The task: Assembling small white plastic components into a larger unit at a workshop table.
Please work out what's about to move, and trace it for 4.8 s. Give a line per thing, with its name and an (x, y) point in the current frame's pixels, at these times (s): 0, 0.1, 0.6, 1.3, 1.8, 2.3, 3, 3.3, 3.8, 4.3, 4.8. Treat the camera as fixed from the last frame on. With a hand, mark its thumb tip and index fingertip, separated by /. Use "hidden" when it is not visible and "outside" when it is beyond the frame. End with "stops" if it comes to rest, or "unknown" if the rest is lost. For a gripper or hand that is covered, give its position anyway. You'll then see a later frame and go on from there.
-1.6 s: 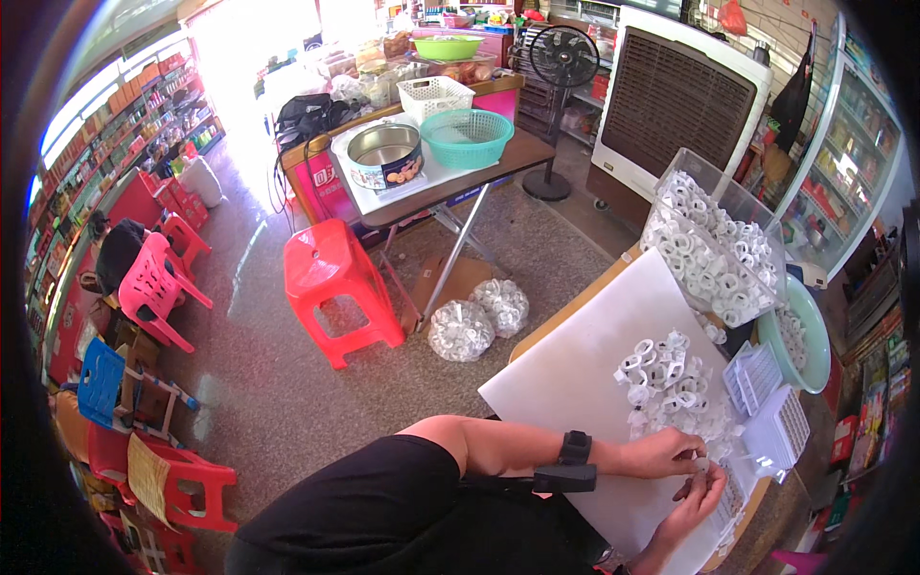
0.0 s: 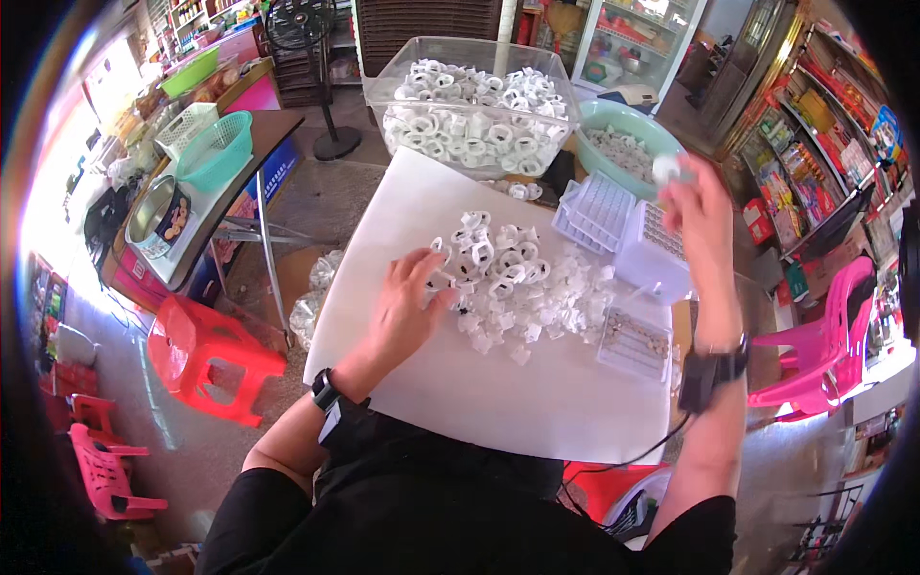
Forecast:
white plastic ring assembly: (666, 170) (633, 130) hidden hidden hidden hidden hidden hidden hidden hidden hidden
white plastic ring housing: hidden hidden hidden (523, 296) (551, 314) (563, 312) (566, 315) (569, 316) (561, 318) stops
left hand: (442, 293)/(433, 258) (451, 303)/(439, 260) (481, 306)/(484, 287) (525, 299)/(525, 289) (536, 303)/(538, 305) (548, 305)/(556, 297) (554, 304)/(566, 309) stops
right hand: (657, 214)/(656, 199) (650, 181)/(648, 162) (526, 284)/(517, 262) (540, 316)/(544, 303) (564, 321)/(567, 303) (575, 313)/(577, 302) (582, 328)/(588, 320) (589, 323)/(590, 316) (570, 352)/(568, 343) (613, 336)/(616, 323) (614, 341)/(615, 331)

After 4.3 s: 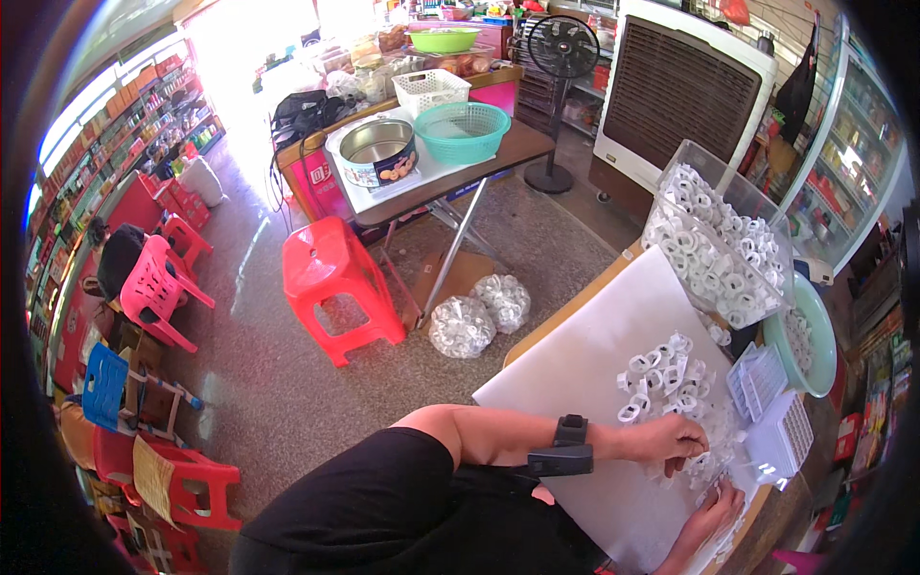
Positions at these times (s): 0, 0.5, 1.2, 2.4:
right hand: (713, 493)/(721, 484) (709, 497)/(715, 489) (718, 494)/(720, 491) (682, 485)/(683, 482)

